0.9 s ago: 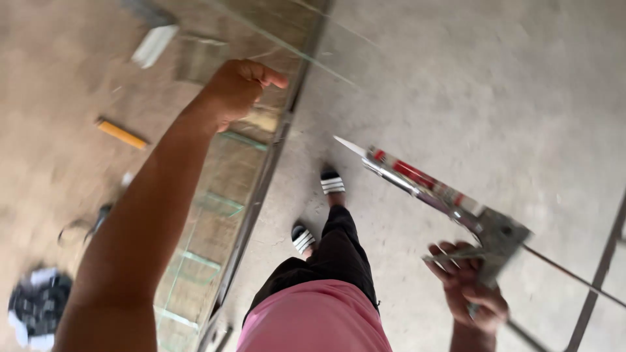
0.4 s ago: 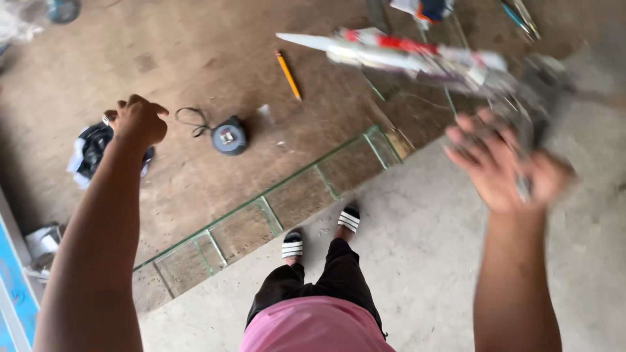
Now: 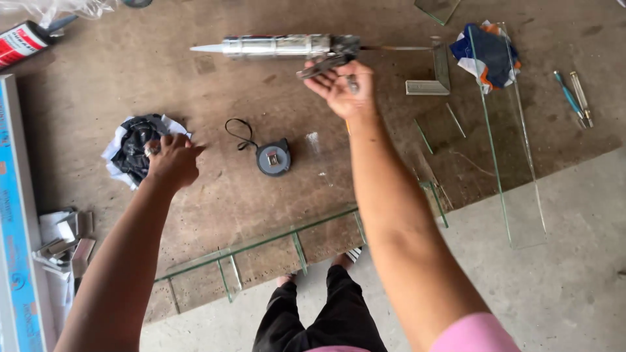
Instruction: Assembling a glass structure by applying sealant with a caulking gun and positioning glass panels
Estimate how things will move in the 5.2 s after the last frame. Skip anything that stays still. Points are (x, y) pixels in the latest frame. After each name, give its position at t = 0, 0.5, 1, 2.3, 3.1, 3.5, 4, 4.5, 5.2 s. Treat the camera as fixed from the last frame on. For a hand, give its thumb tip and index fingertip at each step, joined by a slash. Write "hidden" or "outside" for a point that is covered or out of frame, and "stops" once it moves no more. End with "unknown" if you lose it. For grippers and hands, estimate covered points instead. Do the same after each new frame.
metal caulking gun with sealant tube: (313, 46) (272, 48) (301, 116) stops
long clear glass panel: (506, 137) (506, 137) (496, 157) outside (325, 327) (317, 310) (323, 307) (299, 307) (306, 290)
left hand: (186, 167)/(206, 148) (192, 157)/(209, 141) (219, 144)/(229, 119) outside outside/(272, 345) (268, 349)/(276, 336) (281, 336)/(288, 322) (269, 328)/(275, 315) (269, 317)/(274, 304)
right hand: (340, 74)/(324, 60) (303, 71)/(310, 82) (534, 182)/(529, 198) outside outside/(395, 320) (378, 300)/(371, 284) (384, 296)/(377, 282) (353, 302)/(343, 291) (357, 283)/(343, 279)

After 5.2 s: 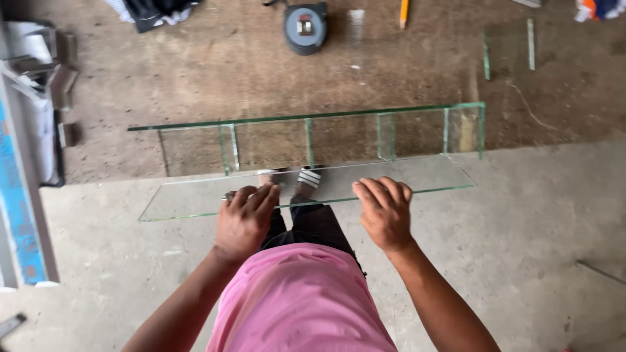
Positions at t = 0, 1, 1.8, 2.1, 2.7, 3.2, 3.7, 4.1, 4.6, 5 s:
long clear glass panel: (308, 189) (315, 186) (314, 184) (308, 181) (302, 178) (297, 181) (301, 177) stops
left hand: (269, 200)/(277, 189) (266, 203)/(280, 185) (269, 202)/(281, 183) (268, 197)/(280, 181) (272, 189)/(282, 179) (266, 191)/(281, 177) (267, 184)/(280, 175) (263, 185)/(279, 177) (270, 182)/(277, 178) (269, 181)/(277, 174)
right hand: (368, 191)/(354, 184) (373, 186)/(357, 185) (372, 184)/(357, 183) (366, 183)/(357, 180) (366, 180)/(356, 174) (375, 180)/(358, 173) (374, 176)/(360, 172) (377, 174)/(362, 169) (373, 173)/(376, 162) (466, 172)/(481, 161)

